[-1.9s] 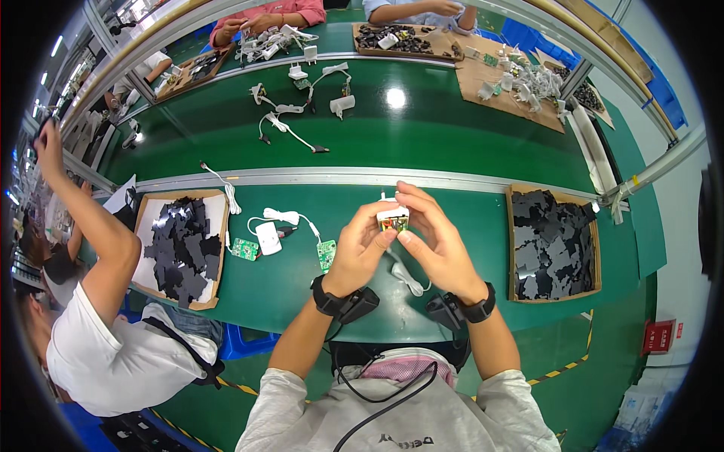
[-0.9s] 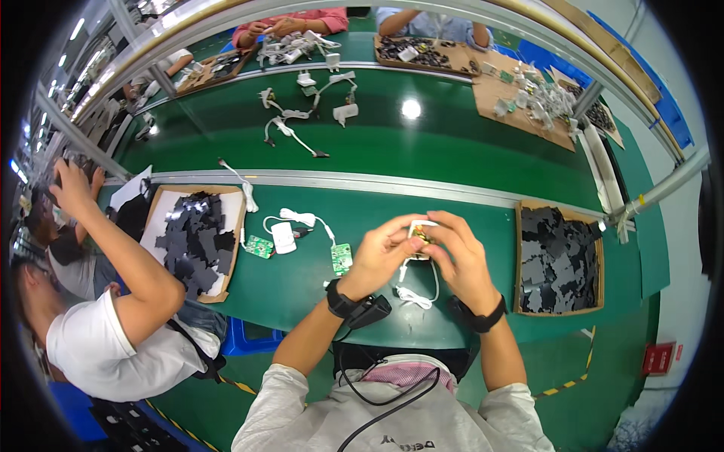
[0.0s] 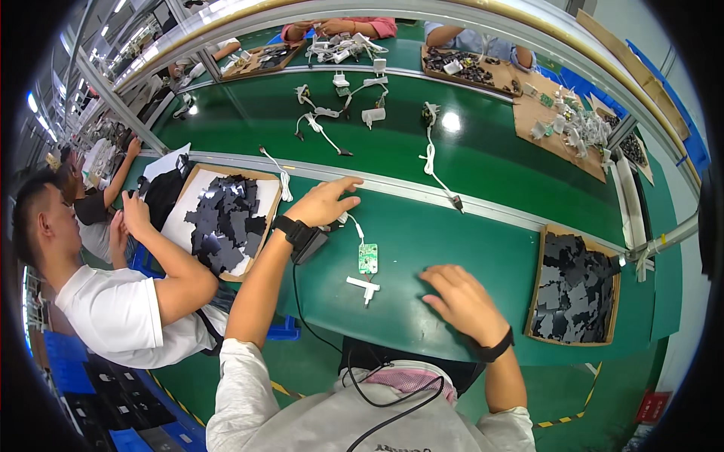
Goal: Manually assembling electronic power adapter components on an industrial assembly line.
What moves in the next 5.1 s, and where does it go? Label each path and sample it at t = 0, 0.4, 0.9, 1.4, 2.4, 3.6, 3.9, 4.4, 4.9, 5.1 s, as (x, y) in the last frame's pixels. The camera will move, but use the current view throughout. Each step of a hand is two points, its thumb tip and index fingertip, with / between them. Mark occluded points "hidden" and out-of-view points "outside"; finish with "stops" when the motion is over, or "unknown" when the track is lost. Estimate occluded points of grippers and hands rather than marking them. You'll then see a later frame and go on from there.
white power adapter with circuit board and cable: (373, 115) (373, 115) (368, 99) (440, 254) (433, 256) (441, 274) (465, 256) (448, 253) (432, 241) (427, 248)
black insulating sheet: hidden hidden hidden hidden hidden hidden (554, 297) (527, 277) (446, 258) (458, 254)
left hand: (360, 200)/(363, 177) (375, 143)/(377, 123) (381, 120)/(378, 115) (433, 275)/(449, 212) (429, 270)/(435, 238) (376, 273)/(403, 253) (414, 259)/(427, 233) (438, 273)/(450, 241) (438, 258)/(448, 231) (449, 259)/(457, 233)
right hand: (430, 301)/(426, 278) (394, 323)/(387, 291) (429, 317)/(426, 287) (451, 276)/(467, 230) (465, 297)/(469, 276) (545, 302)/(553, 287) (552, 297)/(562, 285) (537, 281)/(544, 266) (458, 267)/(464, 245) (457, 269)/(461, 244)

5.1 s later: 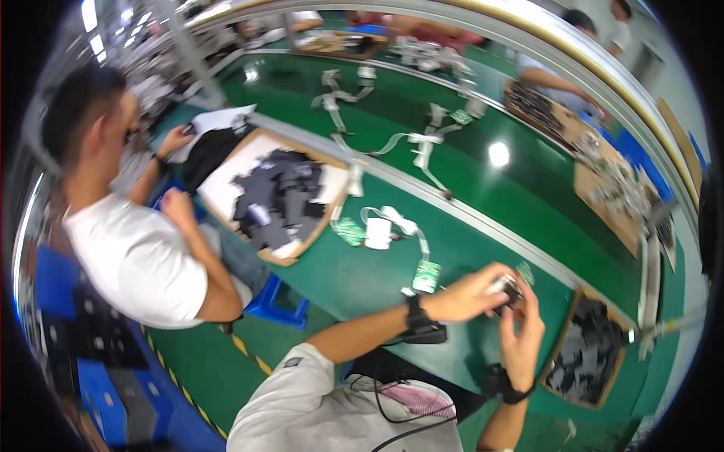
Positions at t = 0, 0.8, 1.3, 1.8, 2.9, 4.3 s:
white power adapter with circuit board and cable: (503, 286) (497, 320) (500, 294) (492, 285) (509, 281) (515, 286)
black insulating sheet: (511, 294) (506, 316) (495, 292) hidden hidden hidden
left hand: (503, 296)/(513, 273) (504, 312)/(516, 303) (489, 292)/(501, 287) (486, 274)/(498, 262) (486, 265)/(503, 257) (491, 300)/(504, 282)
right hand: (508, 308)/(518, 285) (529, 319)/(533, 292) (515, 323)/(523, 300) (479, 319)/(489, 301) (501, 298)/(503, 281) (504, 307)/(522, 297)

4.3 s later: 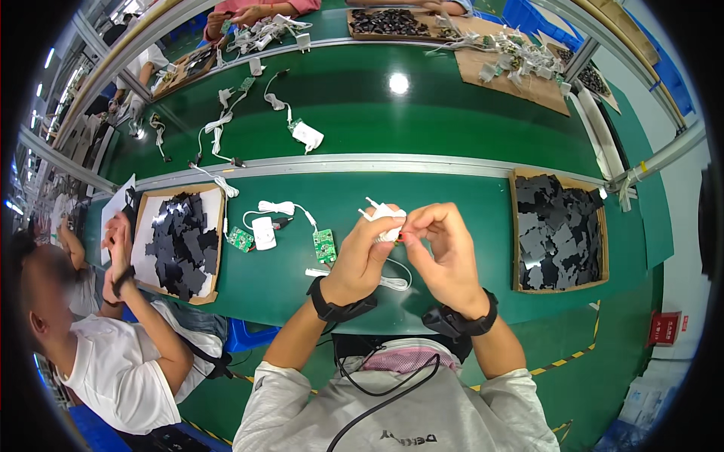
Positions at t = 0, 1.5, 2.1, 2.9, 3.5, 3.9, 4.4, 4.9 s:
white power adapter with circuit board and cable: (387, 223) (400, 239) (402, 249) (343, 80) (296, 73) stops
white power adapter with circuit board and cable: (324, 249) (324, 249) (324, 249) (324, 249) (324, 249) (374, 278) (424, 277) (403, 263)
left hand: (391, 242)/(396, 216) (402, 250)/(401, 220) (404, 260)/(404, 225) (340, 105)/(320, 79) (292, 236)/(290, 225) (369, 240)/(373, 215) (417, 304)/(420, 253) (404, 287)/(400, 241)
right hand: (409, 242)/(421, 224) (409, 253)/(417, 238) (413, 261)/(417, 241) (492, 229)/(491, 209) (427, 264)/(419, 249) (394, 258)/(391, 236) (451, 228)/(440, 220) (431, 274)/(442, 231)

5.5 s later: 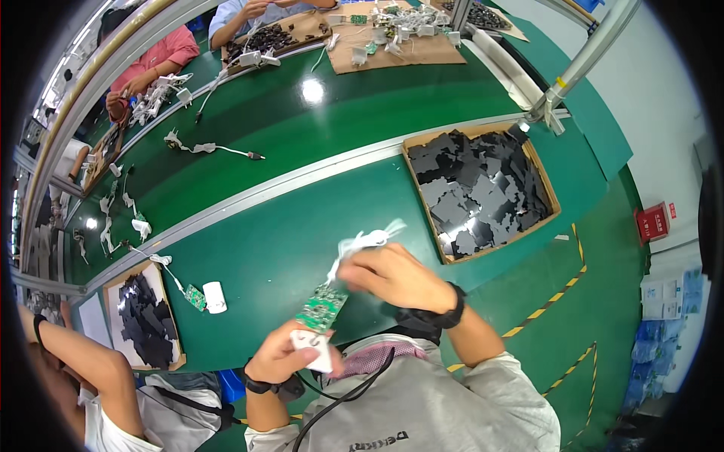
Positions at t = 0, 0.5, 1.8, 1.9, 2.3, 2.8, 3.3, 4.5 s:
white power adapter with circuit board and cable: (317, 328) (295, 274) (270, 273) (271, 272) (277, 279) (279, 290) (274, 306) (278, 294)
left hand: (311, 343)/(324, 321) (312, 273)/(313, 252) (287, 279)/(286, 256) (286, 279)/(287, 256) (298, 287)/(300, 265) (293, 289)/(296, 275) (286, 288)/(285, 263) (283, 287)/(296, 262)
right hand: (351, 271)/(344, 259) (469, 210)/(469, 189) (309, 271)/(296, 256) (306, 273)/(291, 264) (320, 283)/(295, 274) (326, 288)/(305, 275) (316, 309)/(295, 299) (321, 297)/(307, 292)

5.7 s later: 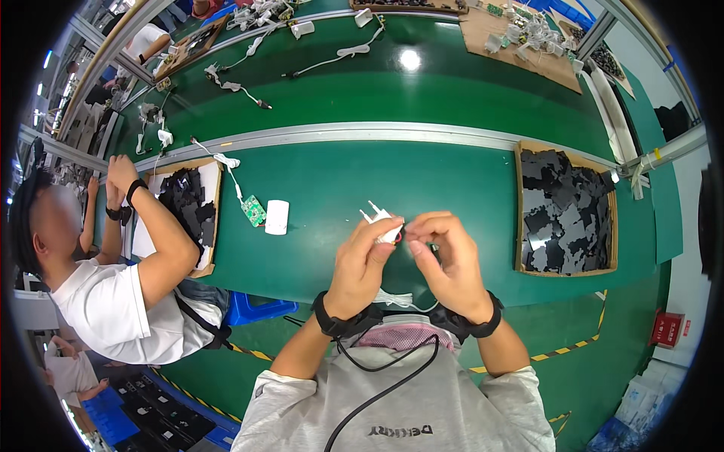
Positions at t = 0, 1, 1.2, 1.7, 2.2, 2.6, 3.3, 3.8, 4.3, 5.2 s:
white power adapter with circuit board and cable: (387, 227) (398, 235) (391, 236) (387, 233) (353, 244) (477, 65) (458, 72) stops
left hand: (392, 242)/(397, 221) (400, 249)/(400, 222) (390, 244)/(392, 219) (394, 241)/(392, 210) (374, 263)/(356, 218) (363, 414)/(392, 402) (128, 390)/(96, 363) (116, 374)/(87, 347) (206, 359)/(208, 342) (339, 384)/(324, 342)
right hand: (409, 248)/(414, 234) (405, 254)/(403, 213) (399, 252)/(390, 222) (403, 251)/(402, 233) (390, 262)/(387, 246) (483, 63)/(489, 58) (431, 361)/(418, 342) (303, 374)/(280, 345) (350, 387)/(332, 372) (366, 368)/(346, 335)

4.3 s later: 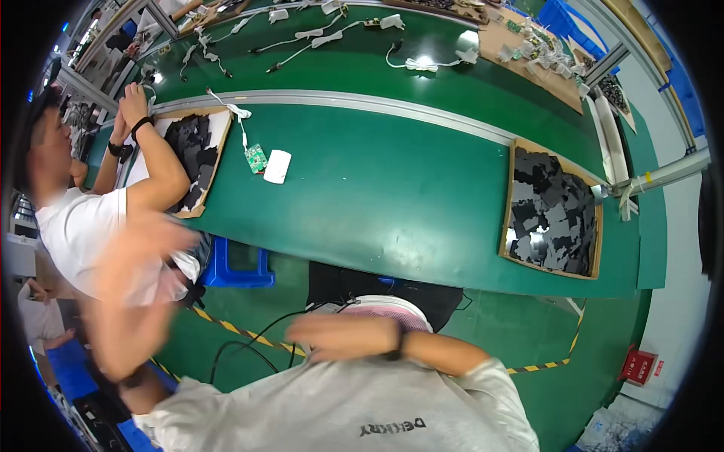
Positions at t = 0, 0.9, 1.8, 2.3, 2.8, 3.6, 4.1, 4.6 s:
left hand: (178, 291)/(185, 271) (307, 354)/(299, 308) (344, 314)/(350, 291) (383, 323)/(394, 311) (328, 337)/(346, 325) (299, 358)/(301, 345) (295, 335)/(299, 328) (279, 345)/(281, 343)
right hand: (321, 353)/(304, 335) (338, 339)/(323, 303) (448, 349)/(449, 352) (421, 362)/(425, 359) (454, 371)/(452, 365) (341, 347)/(340, 344) (305, 354)/(306, 349) (394, 321)/(382, 314)

